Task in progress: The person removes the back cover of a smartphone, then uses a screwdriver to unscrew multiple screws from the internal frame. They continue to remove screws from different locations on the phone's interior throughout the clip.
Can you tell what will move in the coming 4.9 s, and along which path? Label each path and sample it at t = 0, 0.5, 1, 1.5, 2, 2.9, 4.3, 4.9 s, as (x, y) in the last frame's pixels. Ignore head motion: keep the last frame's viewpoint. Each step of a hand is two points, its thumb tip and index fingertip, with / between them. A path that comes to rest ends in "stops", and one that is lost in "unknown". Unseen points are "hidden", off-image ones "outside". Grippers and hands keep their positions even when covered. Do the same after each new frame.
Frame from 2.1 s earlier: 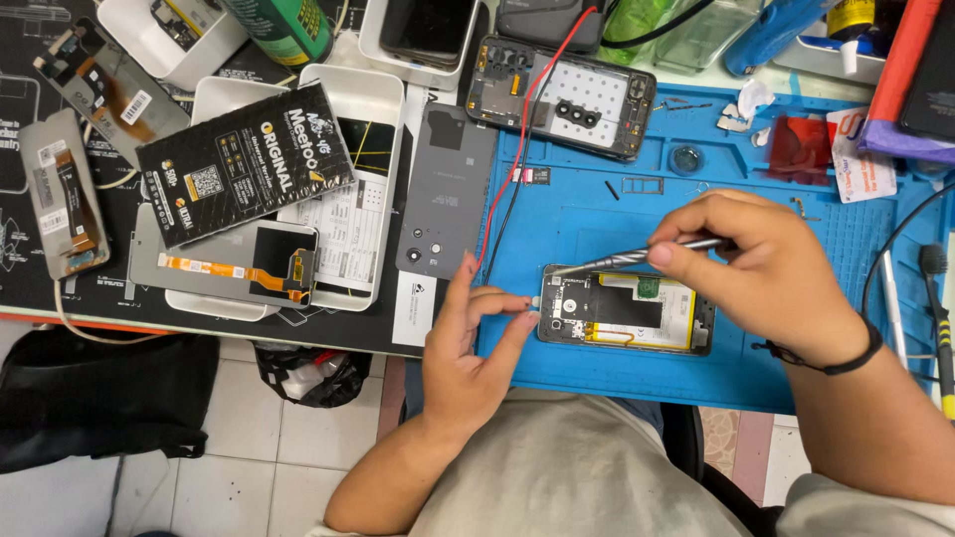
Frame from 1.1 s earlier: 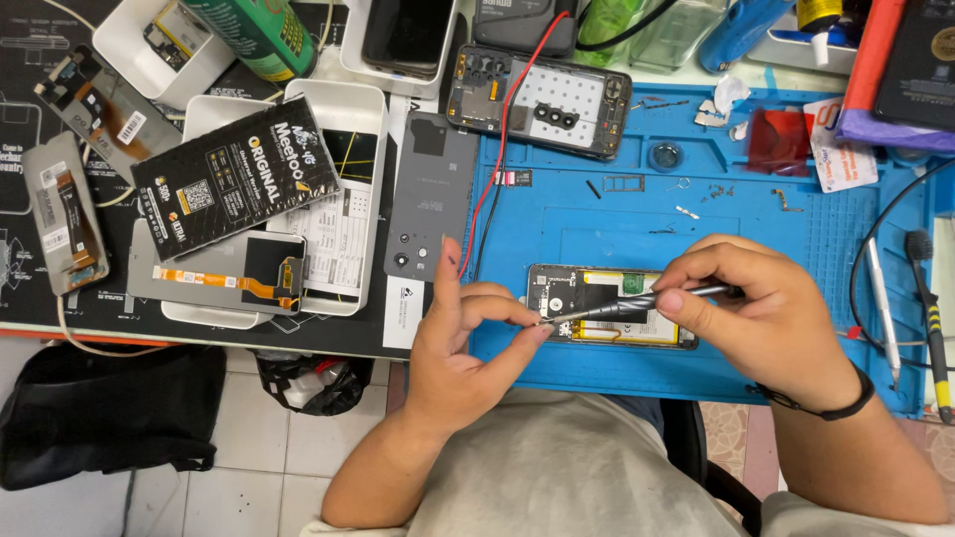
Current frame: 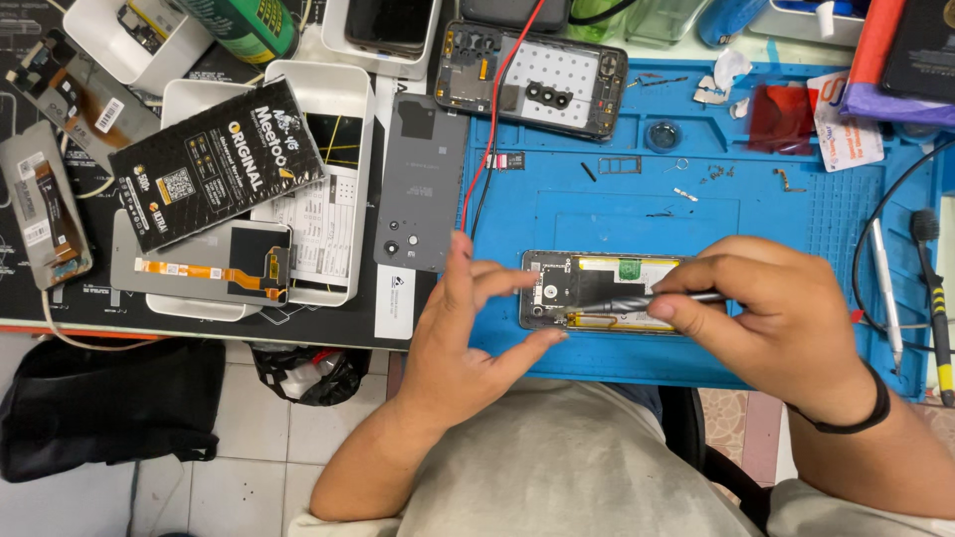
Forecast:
dark metal precision screwdriver: (645, 303) (559, 253) hidden hidden hidden (561, 164) (638, 305) (587, 333)
left hand: (553, 341)/(453, 239) (558, 354)/(474, 235) (558, 339)/(475, 241) (563, 336)/(479, 244) (565, 335)/(486, 248) (560, 338)/(507, 251) (539, 340)/(438, 248) (555, 346)/(480, 254)
right hand: (654, 306)/(669, 289) (572, 261)/(586, 244) (533, 261)/(559, 247) (546, 250)/(567, 224) (555, 256)/(573, 233) (557, 180)/(574, 157) (650, 302)/(659, 291) (607, 351)/(620, 339)

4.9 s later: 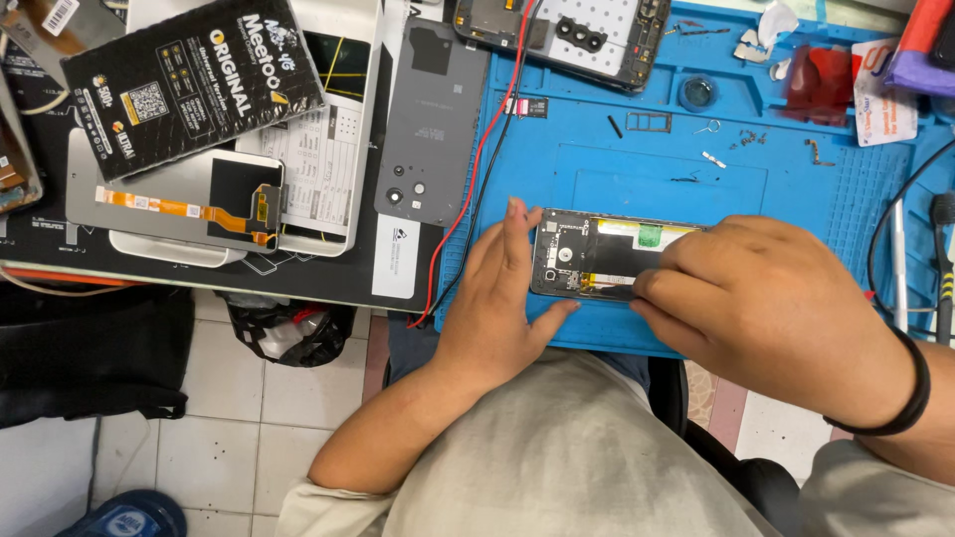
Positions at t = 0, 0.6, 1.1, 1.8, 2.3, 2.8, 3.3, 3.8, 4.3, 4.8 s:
dark metal precision screwdriver: (624, 292) hidden hidden hidden (647, 92) (641, 88) (696, 245) (683, 259) (665, 233) (638, 217)
left hand: (575, 306)/(510, 198) (573, 301)/(512, 195) (575, 300)/(513, 197) (576, 296)/(514, 196) (575, 301)/(512, 199) (576, 307)/(507, 204) (573, 300)/(471, 149) (565, 280)/(457, 165) (607, 325)/(516, 196) (603, 310)/(524, 197)
right hand: (644, 312)/(662, 300) (628, 298)/(605, 274) (638, 311)/(609, 278) (655, 306)/(653, 295) (651, 108)/(673, 80) (648, 107)/(666, 78) (733, 237)/(723, 229) (708, 272)/(714, 251) (690, 244)/(703, 226) (655, 237)/(674, 219)

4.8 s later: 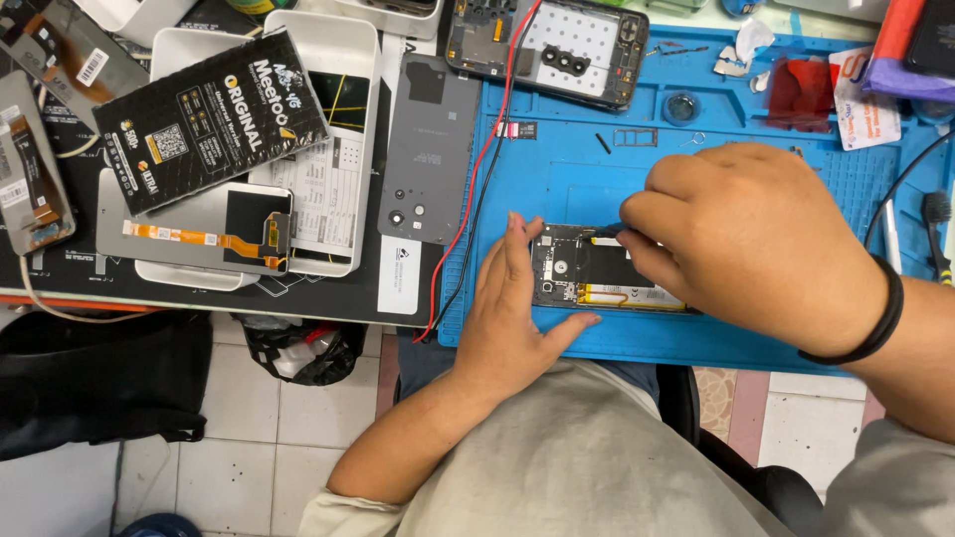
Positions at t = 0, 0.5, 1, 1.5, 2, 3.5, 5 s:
dark metal precision screwdriver: (615, 228) (613, 222) (612, 216) (602, 224) (600, 142) (663, 247) (681, 269)
left hand: (593, 320)/(510, 214) (591, 314)/(510, 212) (588, 310)/(512, 214) (588, 309)/(513, 215) (594, 310)/(504, 213) (562, 280)/(483, 176) (575, 269)/(492, 142)
right hand: (632, 246)/(649, 228) (604, 237)/(620, 209) (614, 226)/(634, 196) (612, 231)/(657, 205) (610, 165)/(631, 140) (692, 250)/(688, 244) (707, 275)/(714, 265)

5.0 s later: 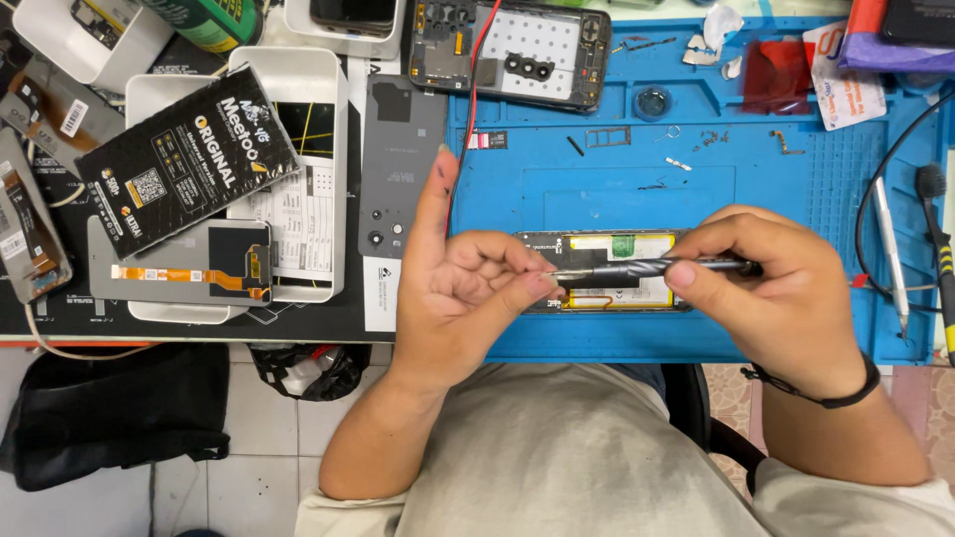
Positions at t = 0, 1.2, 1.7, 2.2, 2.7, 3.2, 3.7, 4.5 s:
dark metal precision screwdriver: (649, 270) (545, 270) hidden hidden hidden (567, 181) (613, 233) (640, 286)
left hand: (534, 282)/(443, 163) (551, 323)/(450, 221) (552, 320)/(453, 220) (550, 321)/(454, 221) (551, 319)/(457, 218) (549, 308)/(449, 222) (512, 291)/(421, 202) (540, 326)/(442, 209)
right hand: (675, 275)/(682, 264) (572, 274)/(580, 259) (549, 297)/(523, 254) (541, 276)/(560, 242) (565, 270)/(550, 251) (570, 194)/(583, 169) (631, 248)/(637, 217) (662, 291)/(665, 272)

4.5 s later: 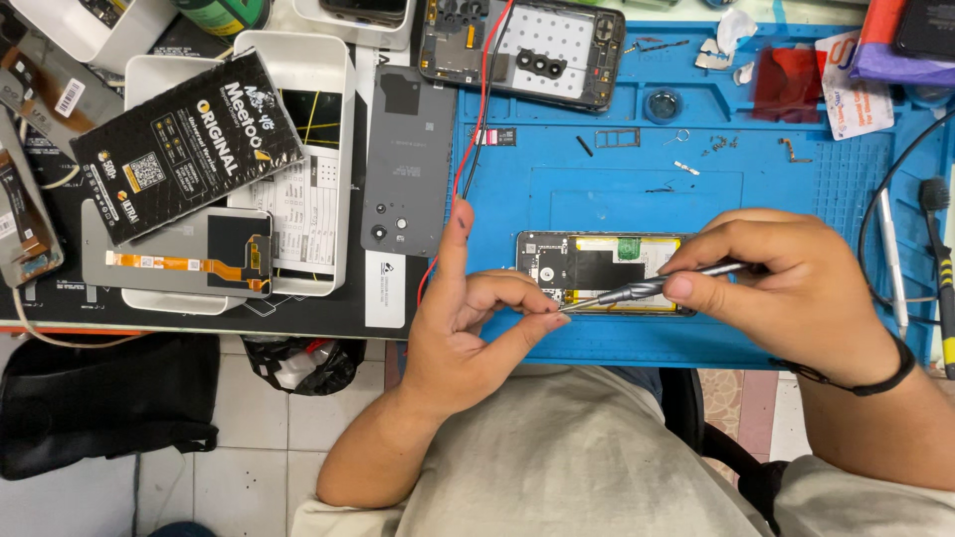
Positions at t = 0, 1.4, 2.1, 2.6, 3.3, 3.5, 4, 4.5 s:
dark metal precision screwdriver: (649, 286) (642, 289) (535, 276) hidden hidden hidden hidden (521, 275)
left hand: (549, 324)/(455, 202) (551, 360)/(419, 242) (574, 356)/(443, 230) (556, 352)/(410, 252) (461, 362)/(403, 247) (430, 335)/(391, 235) (465, 325)/(482, 264) (484, 328)/(489, 288)
right hand: (671, 292)/(674, 273) (666, 293)/(672, 261) (558, 292)/(566, 270) (543, 300)/(511, 268) (536, 306)/(547, 272) (560, 296)/(546, 278) (556, 298)/(559, 281) (548, 280)/(561, 259)

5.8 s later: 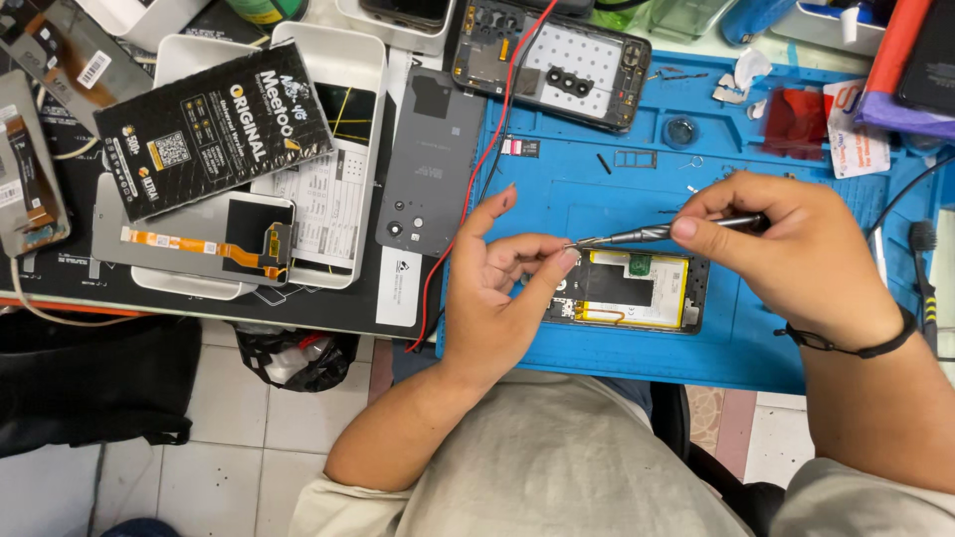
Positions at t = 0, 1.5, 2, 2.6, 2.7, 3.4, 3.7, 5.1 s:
dark metal precision screwdriver: (664, 231) (677, 287) (675, 296) (669, 322) (672, 320) (658, 324) (646, 308) hidden
left hand: (566, 262)/(515, 194) (572, 289)/(515, 180) (569, 297)/(508, 187) (574, 317)/(570, 227) (572, 314)/(558, 220) (567, 313)/(549, 229) (576, 332)/(505, 228) (561, 323)/(481, 252)
right hand: (683, 230)/(688, 226) (687, 294)/(711, 269) (689, 304)/(714, 279) (681, 335)/(703, 307) (689, 334)/(708, 306) (664, 341)/(695, 324) (658, 336)/(686, 315) (571, 317)/(544, 291)

